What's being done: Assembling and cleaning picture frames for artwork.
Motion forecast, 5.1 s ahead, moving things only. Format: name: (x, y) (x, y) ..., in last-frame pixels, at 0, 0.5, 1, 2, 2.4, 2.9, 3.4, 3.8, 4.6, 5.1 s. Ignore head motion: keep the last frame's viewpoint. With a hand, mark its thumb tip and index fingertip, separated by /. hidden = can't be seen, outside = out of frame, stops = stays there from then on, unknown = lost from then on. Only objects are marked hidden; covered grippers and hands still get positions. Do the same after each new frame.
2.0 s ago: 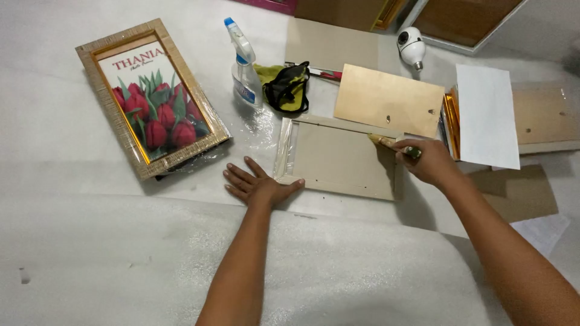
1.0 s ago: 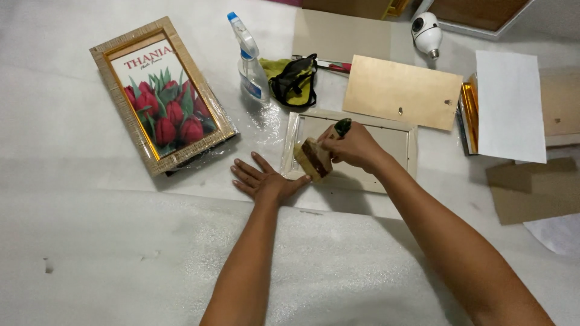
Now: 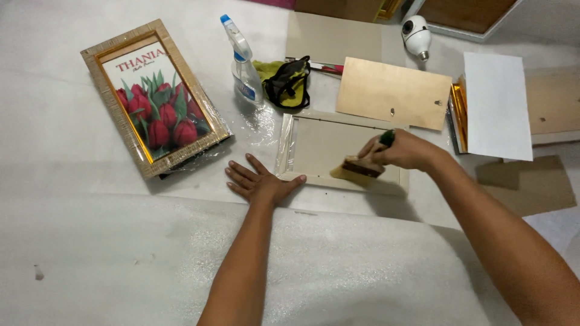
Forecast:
wooden paintbrush with green tip: (365, 162) (411, 135) (367, 145) (346, 157) (406, 141) (376, 162) (397, 142) (344, 167) (441, 190) (443, 202)
right hand: (369, 159)/(363, 155) (413, 136)/(411, 129) (362, 150)/(364, 150) (342, 156)/(339, 152) (407, 137)/(406, 135) (379, 159)/(375, 153) (398, 145)/(394, 138) (347, 170)/(342, 163) (430, 185)/(440, 199) (412, 166)/(429, 151)

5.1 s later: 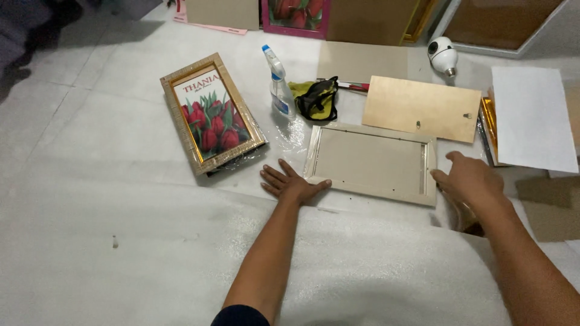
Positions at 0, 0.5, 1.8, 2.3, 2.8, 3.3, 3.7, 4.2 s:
clear plastic film: (291, 138) (292, 136) (351, 141) (354, 143) (362, 146) (369, 148) (373, 146) (373, 157)
left hand: (329, 182)/(279, 162) (318, 149)/(283, 141) (374, 195)/(370, 171) (378, 203)/(378, 181) (379, 202)/(381, 184) (376, 204)/(379, 187) (374, 184)/(370, 172) (361, 171)/(355, 159)
right hand: (433, 172)/(451, 159) (393, 184)/(401, 178) (384, 176)/(388, 164) (379, 178)/(364, 163) (387, 164)/(394, 146) (408, 146)/(409, 137) (422, 150)/(421, 144) (414, 173)/(424, 162)

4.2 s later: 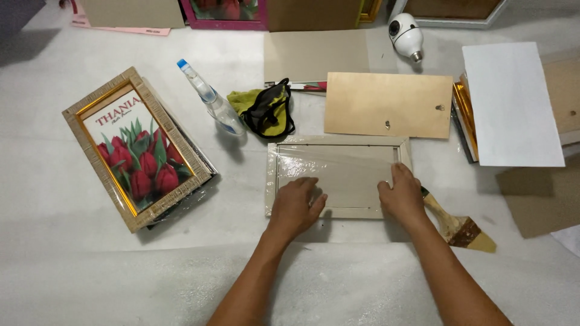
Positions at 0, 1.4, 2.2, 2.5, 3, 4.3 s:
cream picture frame: (340, 177) (337, 176) (335, 177) (328, 179) stops
left hand: (324, 197)/(317, 180) (281, 184)/(268, 167) (281, 185)/(263, 169) (281, 186)/(262, 166) (312, 205)/(295, 178) (330, 111)/(310, 106)
right hand: (384, 186)/(394, 169) (374, 199)/(386, 179) (374, 200)/(382, 175) (372, 201)/(376, 178) (354, 201)/(348, 180) (369, 196)/(372, 175)

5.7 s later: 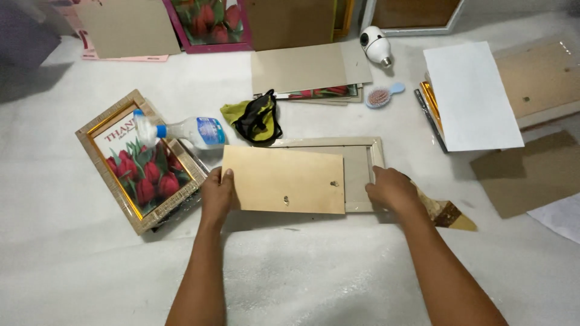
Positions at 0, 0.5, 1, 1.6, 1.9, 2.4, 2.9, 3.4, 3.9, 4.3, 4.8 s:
tan backing board with hangers: (284, 180) (295, 183) (296, 184) (296, 178) (280, 173) (286, 177) (295, 176) (303, 177) (309, 177) (314, 176) (317, 178)
clear spray bottle with blue nozzle: (192, 132) (192, 132) (198, 126) (204, 127) stops
left hand: (228, 173)/(229, 170) (244, 176)/(238, 174) (228, 143)/(209, 143) (254, 178)/(241, 181) (241, 172)/(229, 178) (245, 179)/(228, 186) (254, 178)/(238, 183) (262, 178)/(247, 185) (257, 177)/(248, 175) (258, 175)/(255, 175) (257, 174)/(256, 172)
right hand: (371, 188)/(377, 172) (356, 192)/(363, 172) (355, 196)/(364, 180) (369, 199)/(371, 190) (375, 199)/(375, 187) (370, 203)/(374, 187) (371, 202)/(374, 187) (369, 185)/(376, 180) (355, 187)/(384, 179) (363, 187)/(385, 178) (367, 187)/(388, 177)

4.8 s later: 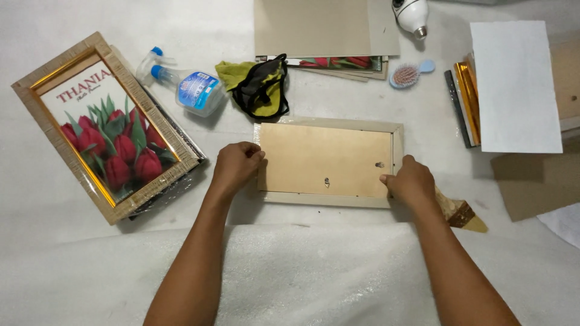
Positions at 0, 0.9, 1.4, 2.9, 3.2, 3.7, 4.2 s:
left hand: (260, 156)/(257, 152) (267, 159)/(257, 147) (288, 165)/(262, 123) (270, 155)/(263, 132) (292, 166)/(281, 131) (295, 167)/(297, 135) (305, 179)/(302, 146)
right hand: (383, 179)/(405, 168) (384, 181)/(405, 170) (382, 187)/(402, 174) (385, 188)/(401, 175) (387, 185)/(400, 174) (385, 185)/(406, 162) (372, 182)/(382, 149)

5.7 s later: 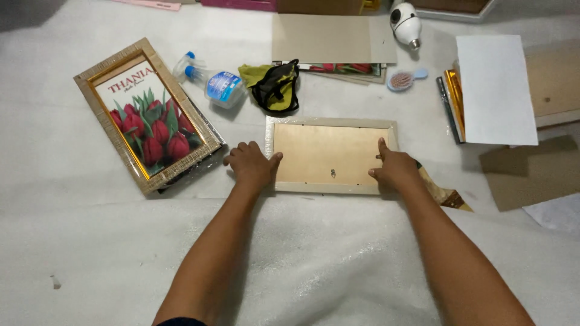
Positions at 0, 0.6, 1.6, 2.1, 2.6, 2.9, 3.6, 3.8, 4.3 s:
wooden paintbrush with green tip: (443, 192) (443, 192) (443, 192) (443, 192) (443, 192) (443, 192) (443, 192) (443, 192) (425, 169)
left hand: (280, 153)/(252, 153) (282, 185)/(256, 172) (283, 195)/(263, 161) (329, 176)/(309, 148) (315, 163)/(311, 117) (291, 199)/(266, 149) (284, 176)/(250, 127) (288, 175)/(252, 125) (286, 175)/(253, 123)
right hand: (371, 171)/(382, 142) (364, 199)/(388, 167) (408, 233)/(419, 209) (390, 237)/(391, 222) (401, 266)/(387, 222) (398, 186)/(405, 159) (373, 186)/(382, 168) (371, 180)/(382, 172) (412, 161)/(423, 152)

